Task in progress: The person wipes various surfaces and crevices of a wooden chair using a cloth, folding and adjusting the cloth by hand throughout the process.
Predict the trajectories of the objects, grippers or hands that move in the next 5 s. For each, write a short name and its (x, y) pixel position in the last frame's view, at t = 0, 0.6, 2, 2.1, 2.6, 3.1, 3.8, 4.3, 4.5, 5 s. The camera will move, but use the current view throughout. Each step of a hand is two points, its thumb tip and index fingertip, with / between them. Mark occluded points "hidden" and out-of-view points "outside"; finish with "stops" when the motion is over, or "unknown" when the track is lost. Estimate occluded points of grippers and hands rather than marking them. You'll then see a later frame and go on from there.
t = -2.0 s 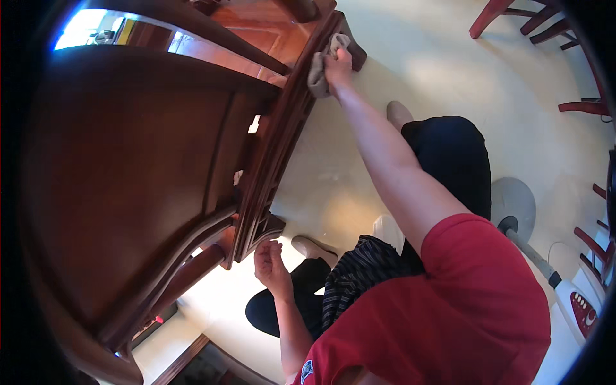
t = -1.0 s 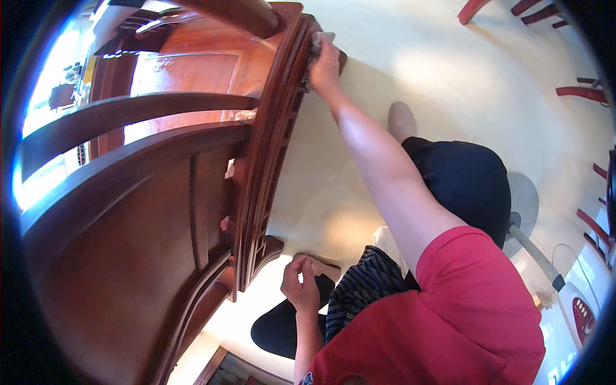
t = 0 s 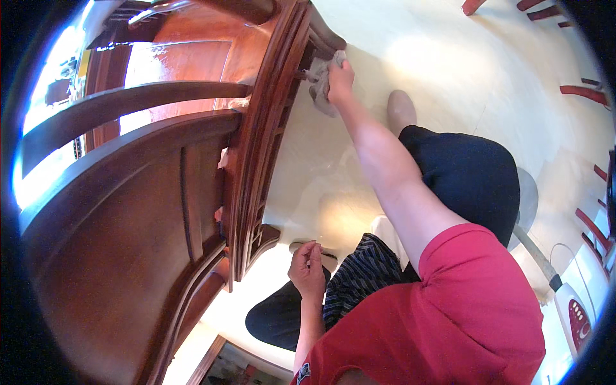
grey-beige cleaning cloth: (322, 82) (319, 62) (331, 78) (334, 80) (346, 126) (309, 66) (271, 254) (283, 249) (286, 248) (280, 280)
left hand: (316, 247)/(313, 243) (307, 247)/(305, 242) (303, 258)/(304, 252) (302, 257)/(303, 253) (305, 259)/(305, 254) (304, 261)/(304, 256) (287, 252)/(277, 238) (272, 263)/(268, 253) (262, 275)/(260, 269) (229, 310)/(227, 299)
right hand: (331, 63)/(332, 57) (321, 66)/(322, 54) (306, 71)/(305, 71) (309, 72)/(308, 66) (342, 89)/(337, 95) (300, 74)/(310, 58) (265, 247)/(270, 228) (281, 214)/(269, 215) (284, 202)/(270, 199) (290, 209)/(282, 193)

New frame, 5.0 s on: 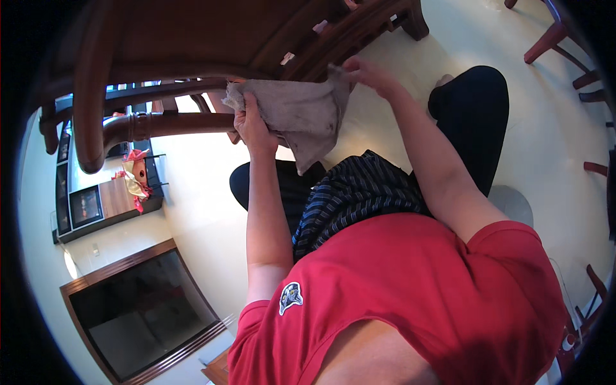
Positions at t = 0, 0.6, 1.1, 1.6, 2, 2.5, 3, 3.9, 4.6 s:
grey-beige cleaning cloth: (298, 116) (362, 93) (382, 61) (382, 55) (376, 57) (377, 55) (370, 54) (402, 77) (381, 53)
left hand: (248, 92)/(252, 88) (362, 109)/(362, 105) (371, 75)/(369, 72) (369, 71)/(367, 70) (365, 73)/(363, 72) (369, 70)/(366, 71) (358, 74)/(353, 77) (388, 88)/(389, 80) (374, 86)/(376, 77)
right hand: (343, 72)/(342, 65) (343, 99)/(347, 99) (376, 67)/(378, 54) (375, 57)/(372, 49) (370, 47)/(370, 45) (367, 49)/(369, 47) (361, 44)/(362, 44) (398, 55)/(402, 54) (368, 36)/(370, 40)

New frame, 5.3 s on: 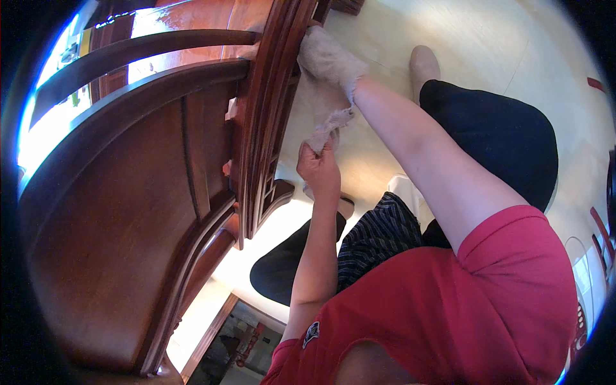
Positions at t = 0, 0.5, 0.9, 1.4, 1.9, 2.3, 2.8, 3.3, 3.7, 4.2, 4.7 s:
grey-beige cleaning cloth: (327, 77) (332, 106) (332, 70) (339, 76) (309, 75) (338, 83) (325, 95) (321, 94) (338, 125) (320, 127) (319, 125)
left hand: (327, 138)/(323, 135) (315, 147)/(312, 145) (324, 129)/(320, 132) (332, 136)/(326, 131) (299, 127)/(296, 122) (327, 133)/(322, 128) (321, 142)/(318, 138) (322, 144)/(319, 140) (323, 158)/(320, 155) (319, 162)/(316, 158) (313, 158)/(313, 157)
right hand: (303, 49)/(299, 45) (318, 83)/(315, 80) (316, 53)/(313, 51) (335, 42)/(336, 44) (310, 51)/(315, 49) (330, 46)/(331, 35) (303, 81)/(301, 71) (300, 76)/(299, 74) (327, 120)/(328, 117) (296, 114)/(303, 114) (299, 112)/(295, 101)

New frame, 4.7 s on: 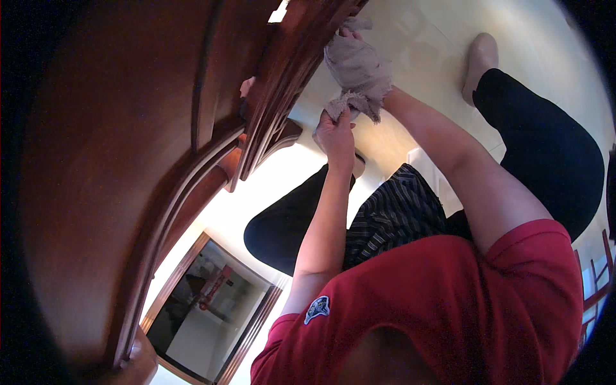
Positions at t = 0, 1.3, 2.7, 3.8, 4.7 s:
grey-beige cleaning cloth: (356, 72) (326, 95) (333, 154) (338, 123) (310, 118)
left hand: (345, 105)/(343, 104) (331, 151)/(331, 148) (306, 227)/(301, 219) (320, 215)/(316, 207) (315, 192)/(318, 190)
right hand: (333, 53)/(331, 40) (299, 82)/(289, 74) (355, 123)/(349, 101) (330, 94)/(335, 85) (315, 71)/(313, 63)

